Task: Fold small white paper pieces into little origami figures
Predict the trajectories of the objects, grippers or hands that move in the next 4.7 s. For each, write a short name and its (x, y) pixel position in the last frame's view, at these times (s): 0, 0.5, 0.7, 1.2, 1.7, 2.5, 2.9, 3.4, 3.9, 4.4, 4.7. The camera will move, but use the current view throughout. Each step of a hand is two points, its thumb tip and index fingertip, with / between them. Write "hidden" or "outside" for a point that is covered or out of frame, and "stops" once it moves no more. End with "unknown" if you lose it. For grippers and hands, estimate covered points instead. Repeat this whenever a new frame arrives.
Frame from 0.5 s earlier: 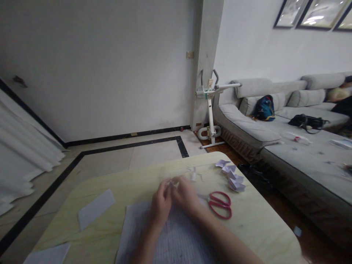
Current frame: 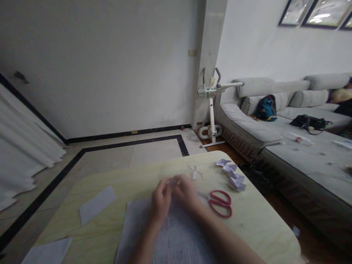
left hand: (170, 185)/(172, 179) (170, 181)/(171, 181) (172, 182)/(170, 177) (174, 183)/(173, 179) (174, 183)/(176, 186) (169, 181)/(171, 184) (175, 184)/(177, 185) (177, 186)/(178, 190) (172, 183)/(173, 190) (173, 185)/(173, 193) (173, 185)/(173, 195)
right hand: (175, 185)/(172, 183) (178, 185)/(173, 185) (180, 180)/(175, 178) (177, 180)/(176, 183) (177, 179)/(176, 182) (177, 185)/(172, 179) (176, 181)/(175, 185) (178, 180)/(179, 185) (175, 182)/(175, 187) (176, 184)/(179, 191) (174, 183)/(174, 193)

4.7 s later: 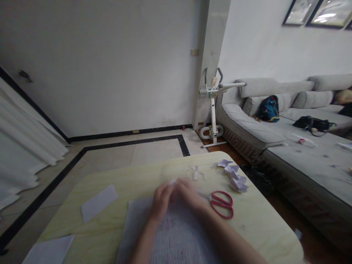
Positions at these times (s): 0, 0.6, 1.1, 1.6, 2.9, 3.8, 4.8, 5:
small folded white paper piece: (173, 182) (175, 189) (177, 191) (174, 182) (178, 186) (174, 182) (174, 180) (171, 180)
left hand: (174, 185)/(173, 195) (174, 185)/(173, 195) (174, 186)/(174, 197) (172, 182)/(172, 191) (177, 186)/(177, 196) (172, 183)/(173, 188) (174, 182)/(173, 189) (172, 181)/(173, 184)
right hand: (175, 183)/(174, 193) (177, 184)/(179, 191) (176, 182)/(178, 192) (174, 184)/(173, 195) (179, 181)/(181, 188) (175, 183)/(179, 188) (174, 182)/(178, 189) (173, 182)/(176, 187)

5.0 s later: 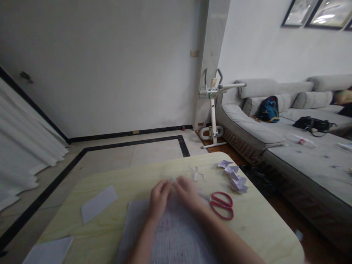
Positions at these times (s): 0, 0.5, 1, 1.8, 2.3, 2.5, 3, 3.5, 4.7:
left hand: (173, 181)/(173, 185) (172, 181)/(174, 183) (172, 181)/(174, 184) (171, 182)/(173, 185) (171, 183)/(173, 185) (171, 183)/(173, 185) (169, 181)/(171, 183) (169, 181)/(170, 180) (170, 181)/(169, 179)
right hand: (174, 182)/(176, 188) (175, 181)/(175, 186) (177, 181)/(176, 186) (177, 181)/(176, 186) (177, 182)/(176, 185) (177, 181)/(176, 185) (179, 180)/(177, 183) (180, 176)/(180, 180) (179, 180)/(178, 179)

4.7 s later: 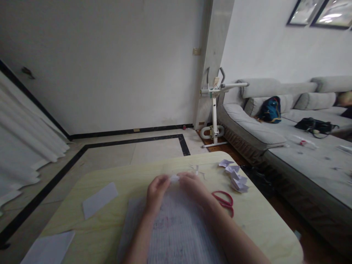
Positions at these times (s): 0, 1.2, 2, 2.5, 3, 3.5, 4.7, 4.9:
left hand: (170, 179)/(169, 177) (173, 181)/(175, 182) (174, 183)/(173, 179) (172, 181)/(172, 179) (168, 178)/(168, 175) (170, 178)/(169, 176) (175, 182)/(174, 176) (174, 182)/(174, 176)

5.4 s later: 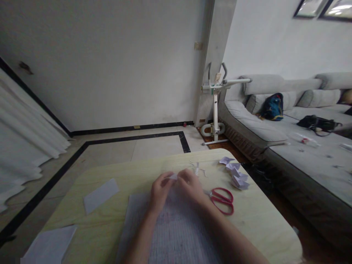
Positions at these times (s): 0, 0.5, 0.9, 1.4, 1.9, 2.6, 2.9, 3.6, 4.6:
small folded white paper piece: (173, 177) (174, 176) (177, 175) (178, 175) (180, 175) (177, 175) (178, 176) (177, 177) (179, 178)
left hand: (173, 179)/(173, 174) (175, 178)/(174, 174) (176, 179)/(175, 181) (176, 181)/(176, 183) (176, 182)/(179, 181) (172, 180)/(175, 176) (177, 182)/(176, 172) (176, 181)/(177, 175) (178, 183)/(180, 175)
right hand: (178, 179)/(178, 180) (178, 176)/(176, 180) (181, 172)/(179, 176) (183, 170)/(182, 175) (185, 168)/(185, 175) (183, 171)/(184, 174) (182, 172)/(183, 174) (182, 172)/(183, 172) (180, 184)/(178, 171)

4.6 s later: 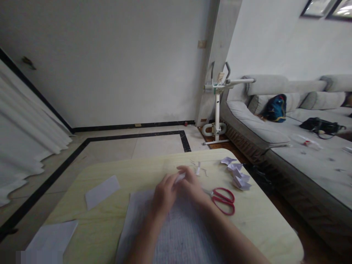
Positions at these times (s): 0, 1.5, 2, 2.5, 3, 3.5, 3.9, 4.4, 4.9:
left hand: (178, 182)/(181, 174) (179, 183)/(183, 174) (180, 182)/(184, 174) (180, 182)/(183, 174) (176, 180)/(177, 172) (177, 179)/(175, 172) (172, 175)/(174, 175) stops
right hand: (181, 182)/(178, 169) (184, 179)/(182, 169) (184, 179)/(183, 168) (184, 178)/(183, 168) (185, 175)/(185, 167) (179, 175)/(176, 172) stops

